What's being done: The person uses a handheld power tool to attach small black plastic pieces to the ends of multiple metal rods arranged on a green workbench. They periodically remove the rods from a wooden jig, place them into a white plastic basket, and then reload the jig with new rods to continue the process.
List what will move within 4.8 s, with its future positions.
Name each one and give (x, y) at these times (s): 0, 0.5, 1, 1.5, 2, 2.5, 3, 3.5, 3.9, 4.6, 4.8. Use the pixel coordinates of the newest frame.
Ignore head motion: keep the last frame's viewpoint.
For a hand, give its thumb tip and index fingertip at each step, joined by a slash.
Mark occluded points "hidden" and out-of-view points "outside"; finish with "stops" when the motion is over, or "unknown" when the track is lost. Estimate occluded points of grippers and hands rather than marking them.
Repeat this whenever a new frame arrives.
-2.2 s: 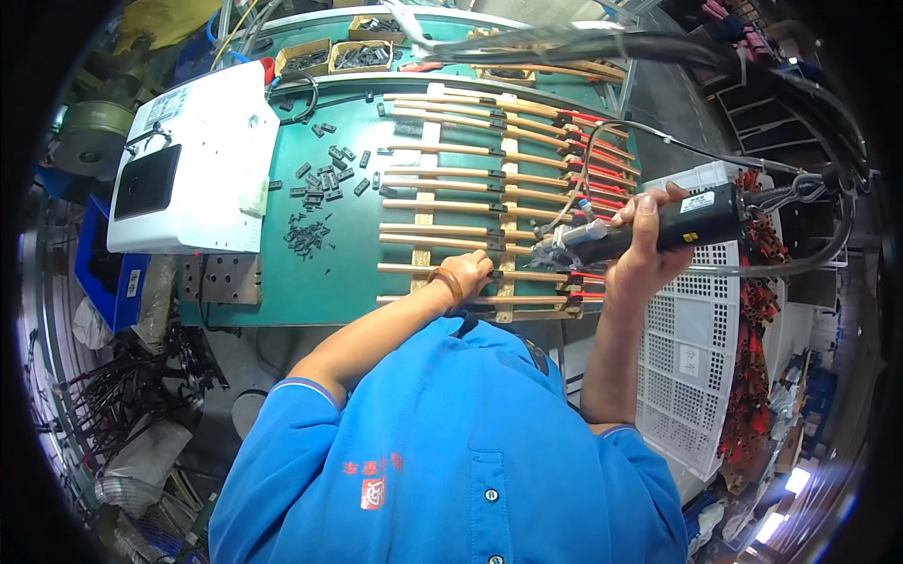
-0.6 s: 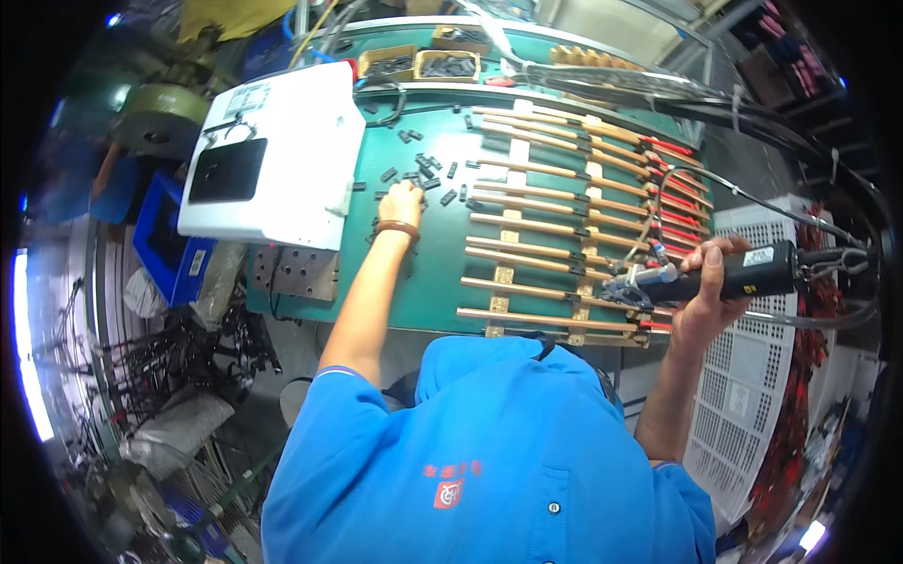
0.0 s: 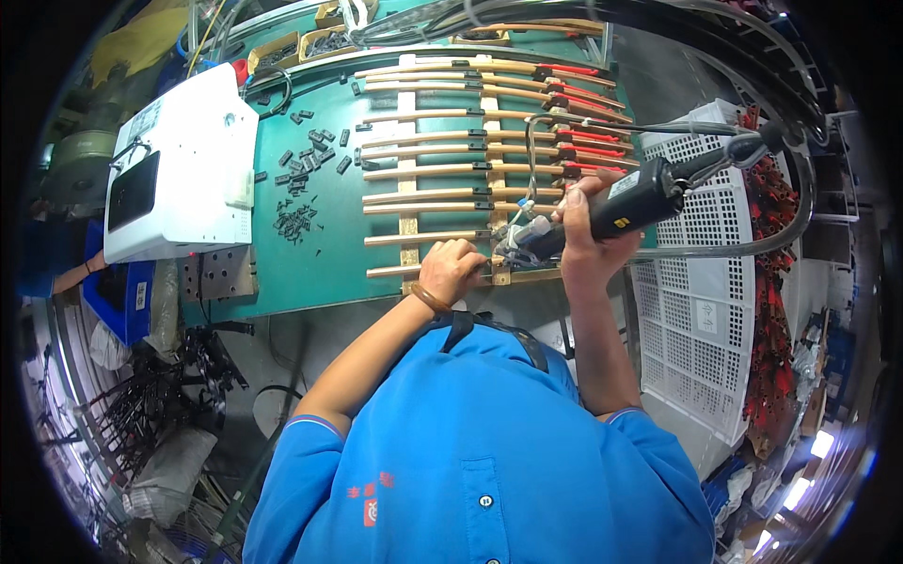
black handheld power screwdriver: (600, 216) (590, 214) (579, 222) (565, 240) (557, 238) (617, 198) (623, 196) (627, 179) (615, 170) (571, 187) (569, 191)
left hand: (475, 273)/(481, 260) (475, 270)/(481, 259) (478, 267)/(482, 258) (475, 269)/(479, 257) (476, 269)/(478, 257) (474, 266)/(476, 255) (470, 264)/(474, 252) (471, 266)/(472, 255) (470, 267)/(467, 247) (484, 240)/(480, 229) (484, 239)/(480, 231)
right hand: (571, 194)/(595, 169) (557, 195)/(588, 174) (544, 204)/(571, 186) (526, 223)/(558, 202) (521, 222)/(540, 212) (601, 167)/(620, 139) (654, 196)/(627, 145) (660, 183)/(616, 141) (579, 147)/(604, 123) (539, 176)/(570, 144) (539, 178)/(570, 146)

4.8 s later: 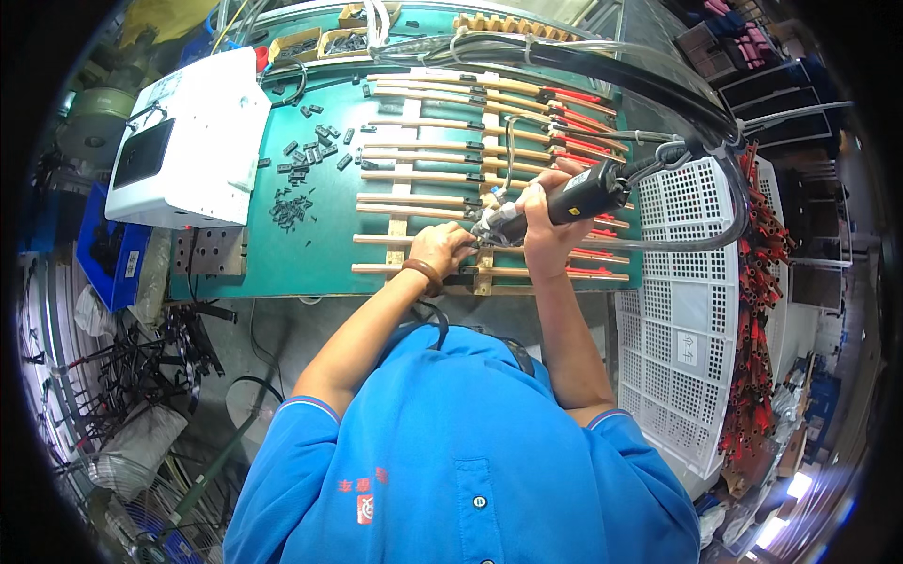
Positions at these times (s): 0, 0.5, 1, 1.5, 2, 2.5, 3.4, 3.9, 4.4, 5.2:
black handheld power screwdriver: (556, 204) (557, 213) (554, 215) (544, 224) (542, 210) (544, 215) (551, 201) (551, 198) (550, 202) (544, 201)
right hand: (529, 190)/(562, 161) (531, 197)/(567, 169) (532, 197)/(566, 170) (517, 204)/(546, 181) (513, 196)/(534, 182) (516, 195)/(534, 186) (572, 202)/(557, 169) (531, 178)/(555, 168) (519, 182)/(545, 176) (524, 177)/(551, 167)

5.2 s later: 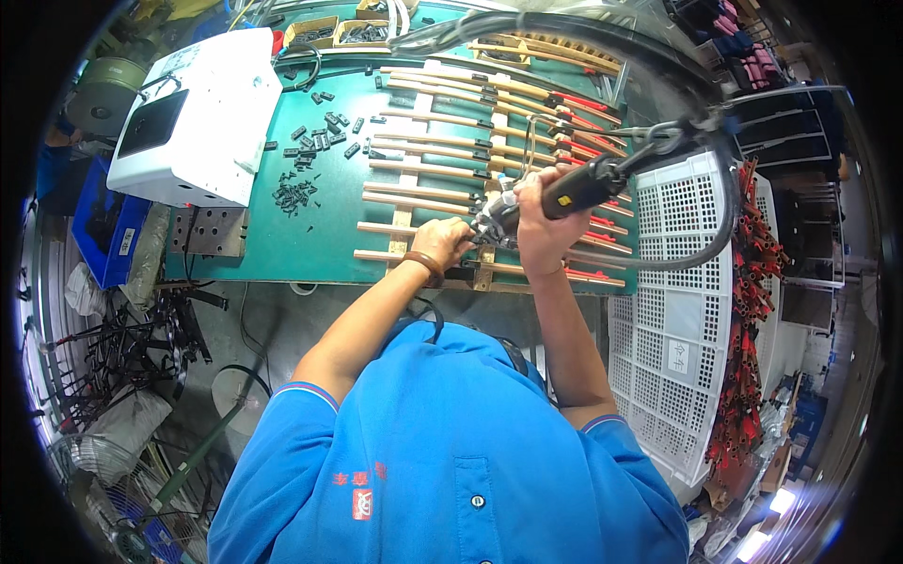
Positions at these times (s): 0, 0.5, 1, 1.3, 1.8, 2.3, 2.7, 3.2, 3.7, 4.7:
black handheld power screwdriver: (553, 197) (616, 173) (592, 187) (579, 188) (576, 191) (557, 172) (563, 241) (554, 243) (560, 235) (549, 236)
left hand: (471, 245)/(467, 235) (468, 244)/(465, 233) (468, 245)/(467, 235) (463, 243)/(465, 232) (287, 226)/(282, 221) (434, 237)/(437, 223) (457, 281)/(465, 263) (462, 272)/(459, 262) (461, 271)/(459, 261) (453, 271)/(452, 261)
right hand: (535, 173)/(561, 165) (597, 141)/(626, 131) (569, 161)/(600, 146) (559, 163)/(590, 148) (569, 162)/(588, 146) (545, 149)/(569, 129) (539, 219)/(574, 202) (531, 218)/(561, 205) (537, 210)/(570, 197) (529, 213)/(560, 197)

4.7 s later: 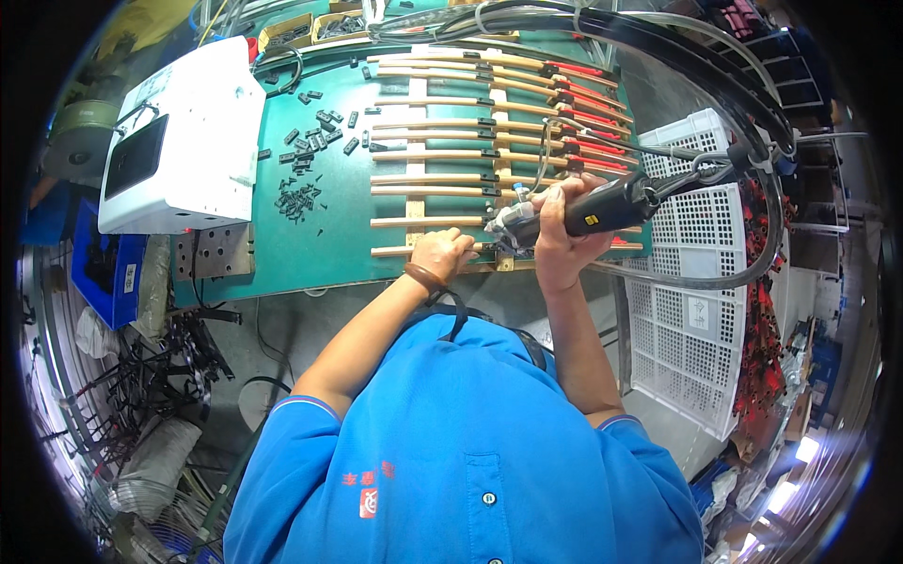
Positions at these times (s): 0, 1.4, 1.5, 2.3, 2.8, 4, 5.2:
black handheld power screwdriver: (576, 214) (559, 224) (562, 225) (582, 199) (622, 151) (577, 175) (577, 181)
left hand: (472, 254)/(470, 244) (469, 251)/(463, 244) (470, 251)/(464, 245) (468, 251)/(464, 243) (471, 233)/(476, 216) (476, 226)/(476, 217) (478, 221)/(478, 215)
right hand: (552, 192)/(583, 174) (528, 204)/(552, 191) (527, 207)/(551, 196) (565, 174)/(591, 155) (605, 120)/(635, 96) (551, 155)/(585, 133) (551, 159)/(582, 144)

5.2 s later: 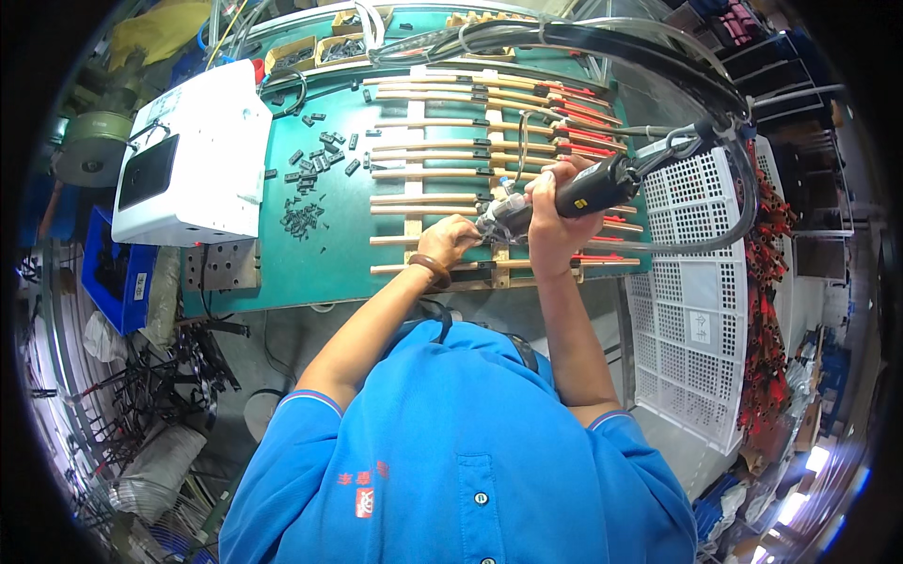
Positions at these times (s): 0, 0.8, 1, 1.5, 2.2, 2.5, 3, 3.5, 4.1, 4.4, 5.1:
black handheld power screwdriver: (563, 199) (577, 194) (579, 194) (567, 194) (554, 205) (551, 206) (605, 144) (572, 165) (565, 169) (559, 166) (542, 159)
left hand: (475, 240)/(475, 234) (479, 247)/(478, 237) (482, 243)/(480, 234) (483, 242)/(479, 236) (454, 246)/(456, 237) (456, 245)/(457, 238) (458, 244)/(458, 232) (477, 222)/(478, 213) (475, 228)/(473, 217) (474, 227)/(473, 216) (456, 224)/(460, 218)
right hand: (537, 179)/(567, 162) (550, 172)/(589, 147) (549, 171)/(589, 147) (538, 175)/(572, 154) (517, 190)/(552, 170) (516, 189)/(539, 181) (582, 118)/(611, 94) (558, 144)/(586, 121) (545, 151)/(575, 129) (536, 150)/(564, 129) (506, 149)/(528, 139)

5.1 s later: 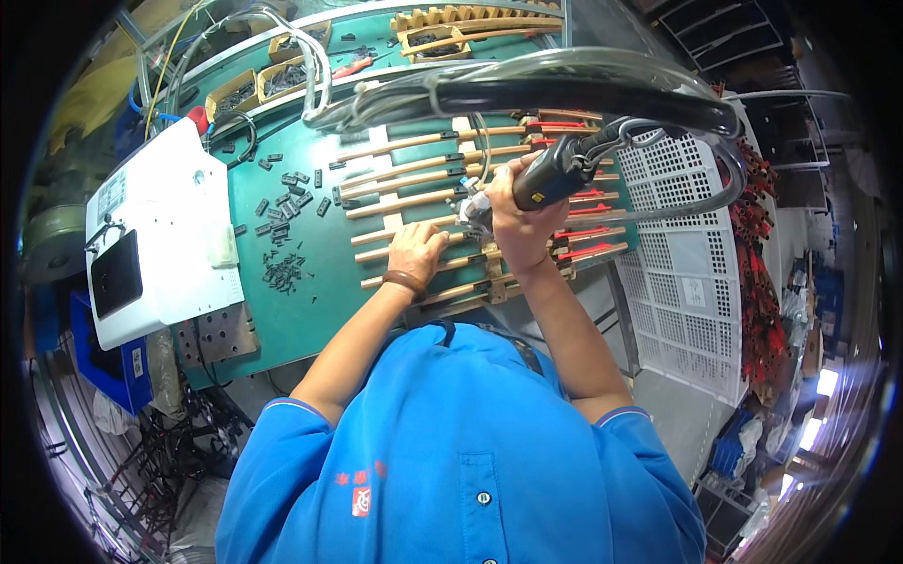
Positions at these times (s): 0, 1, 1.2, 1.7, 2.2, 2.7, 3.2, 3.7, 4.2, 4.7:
black handheld power screwdriver: (531, 186) (539, 213) (578, 187) (588, 157) (554, 168) (554, 183) (550, 181) (543, 179) (559, 156) (580, 127)
left hand: (443, 245)/(445, 238) (443, 243)/(445, 236) (445, 241)/(447, 233) (454, 224)/(451, 214) (456, 226)/(453, 219) (456, 226)/(452, 220) (457, 226)/(451, 220) (447, 228)/(445, 219) (445, 227)/(443, 220) (445, 215)/(444, 202)
right hand: (490, 179)/(513, 167) (512, 192)/(533, 175) (562, 158)/(576, 140) (565, 132)/(584, 108) (529, 150)/(542, 130) (531, 164)/(537, 151) (535, 161)/(539, 149) (539, 172)/(525, 152) (496, 184)/(509, 168) (556, 102)/(578, 80)

